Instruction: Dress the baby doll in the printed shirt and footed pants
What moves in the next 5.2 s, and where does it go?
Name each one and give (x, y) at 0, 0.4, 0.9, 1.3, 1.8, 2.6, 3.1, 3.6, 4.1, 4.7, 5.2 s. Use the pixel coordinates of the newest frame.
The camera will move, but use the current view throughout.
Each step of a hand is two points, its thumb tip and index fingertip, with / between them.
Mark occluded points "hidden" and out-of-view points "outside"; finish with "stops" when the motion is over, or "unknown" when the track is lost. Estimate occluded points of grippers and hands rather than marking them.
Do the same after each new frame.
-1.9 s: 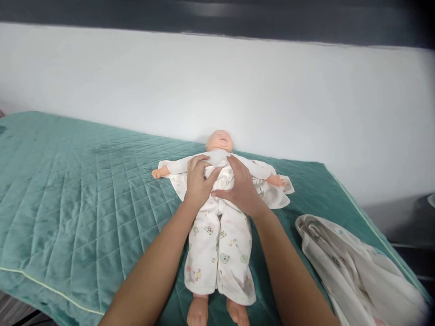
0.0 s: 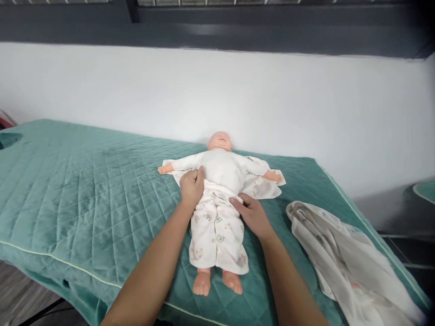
baby doll: (220, 172) (220, 172) (220, 172) (220, 169) (223, 163) (222, 170) stops
white pants with green animal print: (218, 226) (219, 229) (218, 227) (222, 213) (221, 203) (220, 214) (218, 222) (217, 226) (216, 234) (215, 266) outside
left hand: (202, 168)/(197, 183) (200, 189)/(194, 205) (206, 212)/(200, 192) (214, 198)/(207, 178) (213, 185)/(208, 173) (207, 203)/(205, 199) (203, 212)/(204, 212) (210, 269)/(202, 224) (209, 268)/(204, 230) (187, 299)/(201, 259) unknown
right hand: (231, 196)/(243, 208) (233, 194)/(242, 206) (229, 207)/(235, 201) (233, 198)/(236, 188) (228, 194)/(235, 184) (233, 207)/(237, 210) (227, 225)/(232, 228) (220, 261)/(224, 226) (220, 265)/(226, 250) (226, 299)/(232, 292) unknown

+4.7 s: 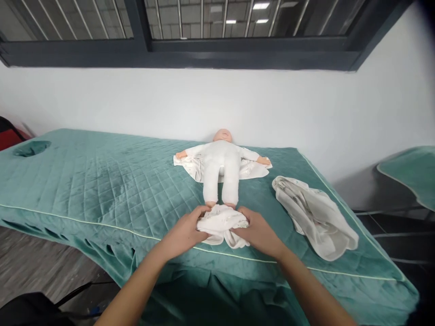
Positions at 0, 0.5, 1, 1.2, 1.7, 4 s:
baby doll: (222, 161) (222, 161) (222, 161) (222, 161) (222, 161) (156, 152)
white pants with green animal print: (222, 225) (233, 272) (203, 201) (205, 205) (185, 189) (186, 195)
left hand: (207, 232)/(213, 210) (184, 260)/(200, 224) unknown
right hand: (231, 227)/(234, 225) (240, 234)/(262, 246) (206, 184)/(217, 200) (197, 179)/(214, 188) (195, 170)/(207, 176) unknown

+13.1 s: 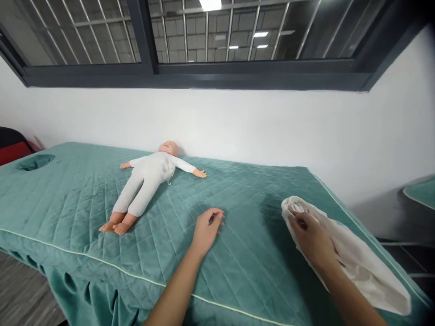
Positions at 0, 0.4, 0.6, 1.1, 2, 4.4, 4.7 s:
white shirt with teal print: (347, 254) (243, 233) (246, 232) (242, 241) (231, 255) (230, 231) (231, 233)
footed pants with teal print: hidden (217, 215) (224, 214) (229, 219) (251, 227) (366, 260) (399, 295)
left hand: (223, 212)/(225, 214) (199, 206)/(207, 198) (206, 209)/(207, 195) (220, 217)/(217, 200) (209, 208)/(209, 203) (203, 203)/(200, 199) (227, 194)/(224, 194)
right hand: (288, 213)/(290, 222) (214, 223)/(213, 218) (224, 217)/(228, 201) (229, 215)/(227, 208) (275, 209)/(266, 208) (328, 218)/(341, 210) (259, 217)/(255, 201)

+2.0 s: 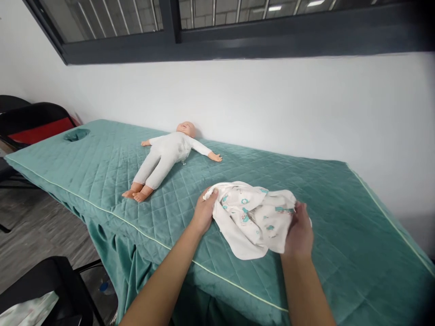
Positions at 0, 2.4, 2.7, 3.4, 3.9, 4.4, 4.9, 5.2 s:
white shirt with teal print: (239, 238) (241, 215) (242, 216) (263, 197) (283, 213) (282, 238) (254, 220) (252, 215)
footed pants with teal print: (265, 216) (411, 279) (416, 284) stops
left hand: (221, 191)/(222, 187) (216, 185)/(214, 182) (243, 176)/(240, 177) (202, 162)/(212, 154) (210, 163)/(213, 157) (216, 173)/(211, 174) (241, 198)/(240, 189) (241, 188)/(234, 175)
right hand: (297, 202)/(286, 200) (366, 224)/(388, 217) (276, 207)/(274, 191) (328, 180)/(300, 165) (391, 193)/(350, 174) (350, 202)/(339, 201) (260, 203)/(264, 196) (261, 193)/(273, 183)

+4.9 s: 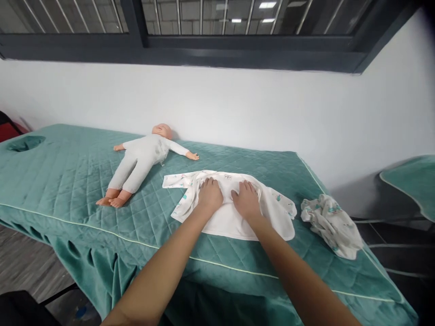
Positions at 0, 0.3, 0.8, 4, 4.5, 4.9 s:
white shirt with teal print: (230, 206) (229, 202) (228, 199) (230, 184) stops
left hand: (218, 189)/(217, 182) (218, 180)/(211, 169) (216, 178)/(208, 167) (217, 163)/(210, 155) (219, 163)/(211, 158) (221, 167)/(212, 162)
right hand: (234, 191)/(237, 184) (234, 182)/(244, 173) (241, 180)/(251, 176) (241, 164)/(248, 163) unknown

